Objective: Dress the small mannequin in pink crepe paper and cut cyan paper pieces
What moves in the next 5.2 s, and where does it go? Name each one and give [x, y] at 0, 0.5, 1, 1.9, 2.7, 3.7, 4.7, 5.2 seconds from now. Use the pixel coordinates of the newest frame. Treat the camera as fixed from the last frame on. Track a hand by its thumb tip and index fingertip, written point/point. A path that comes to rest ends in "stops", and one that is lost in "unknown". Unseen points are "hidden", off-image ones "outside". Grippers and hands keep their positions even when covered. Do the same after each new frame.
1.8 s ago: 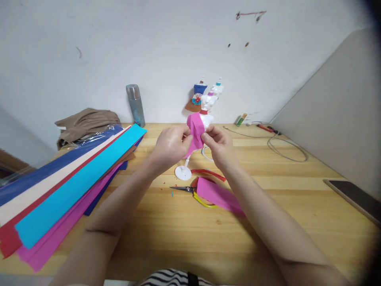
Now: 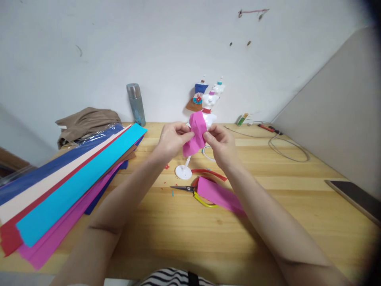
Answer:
left hand: [194, 134]/[190, 135] [195, 135]/[194, 131] [194, 136]/[191, 136] [194, 136]/[196, 133] [189, 137]/[189, 141] [184, 139]/[184, 137] unknown

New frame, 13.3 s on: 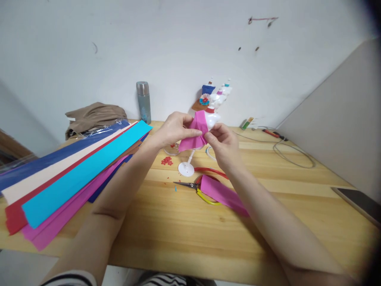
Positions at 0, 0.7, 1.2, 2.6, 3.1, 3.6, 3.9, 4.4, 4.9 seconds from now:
cyan crepe paper sheet: [92, 169] [92, 169] [92, 169] [92, 169] [92, 169] [92, 169] [95, 166] [96, 148] [230, 148]
left hand: [200, 132]/[196, 133] [201, 133]/[198, 133] [202, 135]/[199, 132] [199, 138]/[199, 130] [151, 102]/[149, 104] [120, 133]/[117, 130] [133, 138]/[128, 135] [129, 111]/[129, 113] [196, 137]/[192, 145]
right hand: [202, 132]/[207, 131] [201, 134]/[205, 130] [206, 131]/[208, 128] [203, 136]/[204, 131] [211, 171]/[226, 174] [189, 252]/[185, 265] [184, 255]/[180, 259] [176, 257]/[177, 251] unknown

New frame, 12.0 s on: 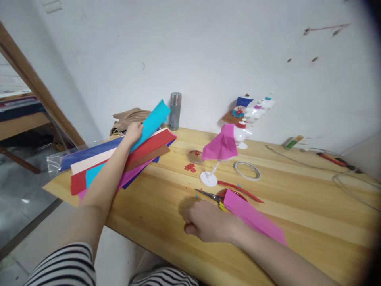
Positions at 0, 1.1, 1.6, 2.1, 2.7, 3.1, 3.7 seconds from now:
cyan crepe paper sheet: [134, 141] [244, 210] [232, 240] [224, 199] [221, 194] [223, 195] [225, 197]
red crepe paper sheet: [134, 153] [134, 153] [126, 156] [120, 157] [147, 126] [200, 183] [149, 125]
left hand: [142, 126]/[143, 132] [222, 234]/[213, 219] [154, 144]/[150, 143] [151, 142]/[147, 144] [151, 121]/[152, 120] [201, 205]/[207, 203] [151, 134]/[164, 122]

